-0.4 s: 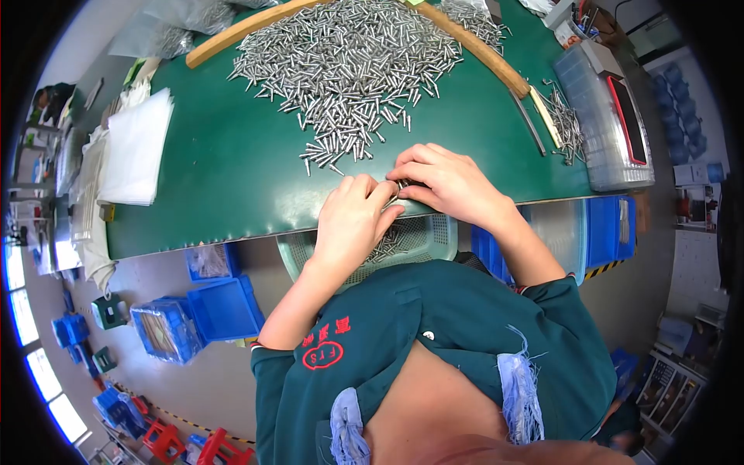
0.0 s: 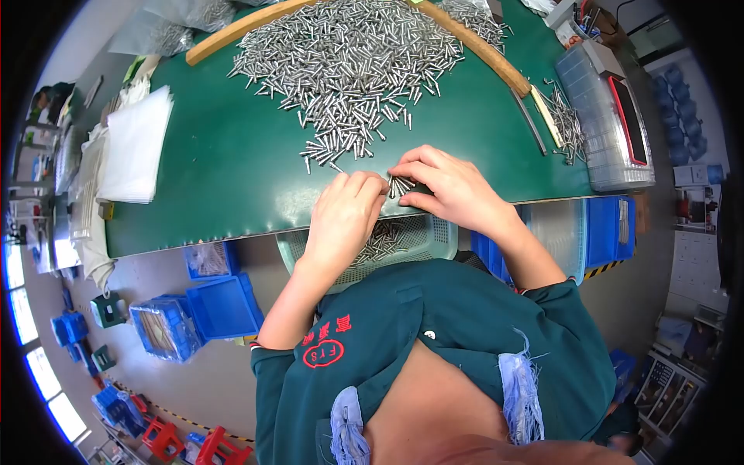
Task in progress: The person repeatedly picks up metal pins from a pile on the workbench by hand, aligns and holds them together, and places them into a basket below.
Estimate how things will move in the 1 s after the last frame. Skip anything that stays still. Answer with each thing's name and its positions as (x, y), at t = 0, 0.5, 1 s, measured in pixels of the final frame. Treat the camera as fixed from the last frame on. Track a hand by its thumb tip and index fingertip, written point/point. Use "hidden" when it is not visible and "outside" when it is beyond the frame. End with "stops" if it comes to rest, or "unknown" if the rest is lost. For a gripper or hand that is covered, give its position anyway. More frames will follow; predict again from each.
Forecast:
left hand: (382, 199)/(381, 189) (378, 203)/(381, 194) (376, 223)/(385, 213)

